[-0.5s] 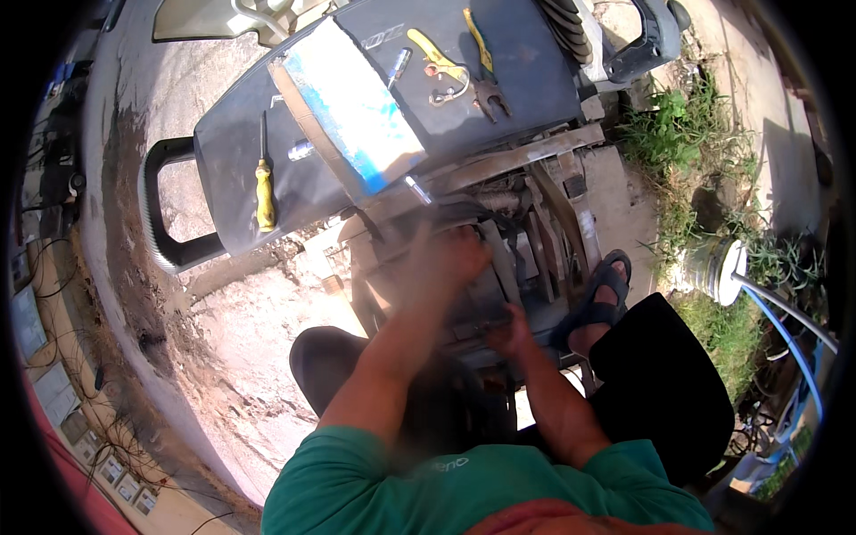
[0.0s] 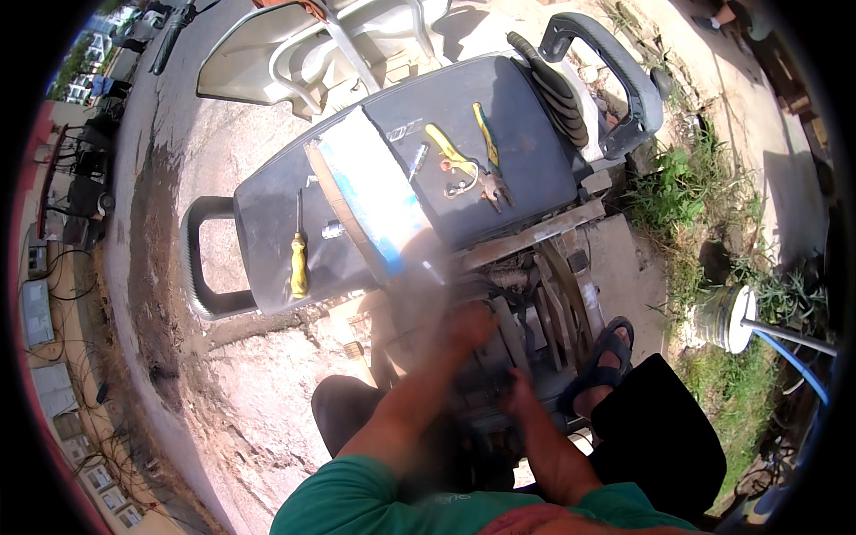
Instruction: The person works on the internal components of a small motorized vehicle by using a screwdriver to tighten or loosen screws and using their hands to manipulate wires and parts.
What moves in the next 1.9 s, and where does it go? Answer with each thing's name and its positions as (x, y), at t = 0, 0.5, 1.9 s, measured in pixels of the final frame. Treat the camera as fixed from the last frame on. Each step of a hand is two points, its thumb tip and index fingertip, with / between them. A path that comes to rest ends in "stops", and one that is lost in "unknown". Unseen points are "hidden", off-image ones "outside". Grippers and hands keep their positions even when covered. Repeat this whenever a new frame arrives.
right hand: (508, 364)/(494, 367) (509, 367)/(495, 364) (514, 355)/(500, 350)

